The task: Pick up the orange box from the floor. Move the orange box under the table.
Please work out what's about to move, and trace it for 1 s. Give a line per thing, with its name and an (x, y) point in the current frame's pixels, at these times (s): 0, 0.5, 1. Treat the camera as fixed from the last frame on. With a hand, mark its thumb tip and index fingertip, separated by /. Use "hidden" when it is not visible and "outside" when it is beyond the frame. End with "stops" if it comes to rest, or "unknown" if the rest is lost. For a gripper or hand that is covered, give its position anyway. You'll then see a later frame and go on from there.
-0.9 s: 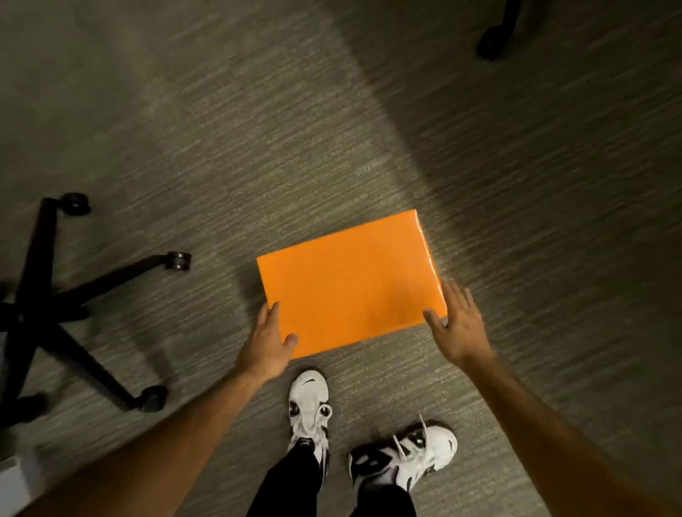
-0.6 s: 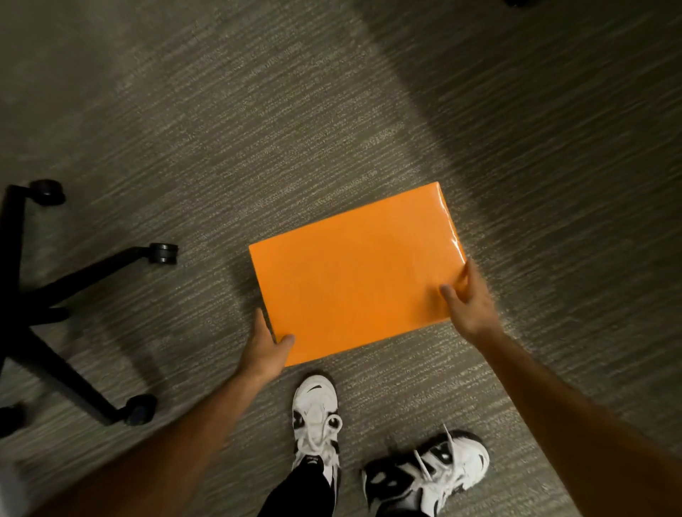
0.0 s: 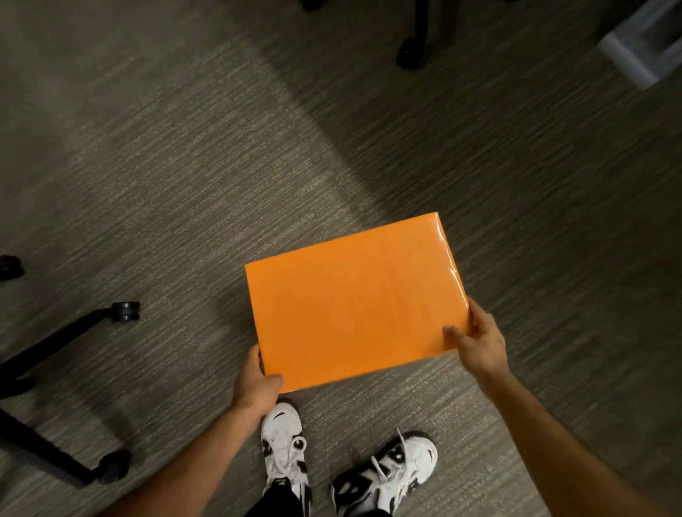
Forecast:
orange box: (358, 303) (628, 183) outside
left hand: (283, 375)/(271, 341) (446, 231)/(424, 177) (560, 149)/(574, 118)
right hand: (450, 329)/(472, 301) outside outside

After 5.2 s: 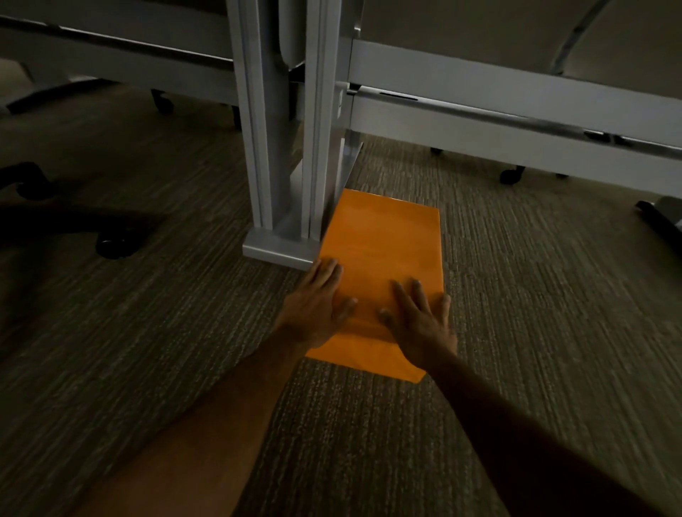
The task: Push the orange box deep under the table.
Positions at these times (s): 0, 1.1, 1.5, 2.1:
orange box: (380, 279) (369, 268) (373, 267) (374, 258)
left hand: (355, 295)/(336, 261) (330, 272)/(303, 249) (338, 299)/(328, 261) (339, 295)/(328, 256)
right hand: (382, 312)/(403, 282) (392, 295)/(433, 276) (390, 309)/(389, 282) (382, 313)/(394, 280)

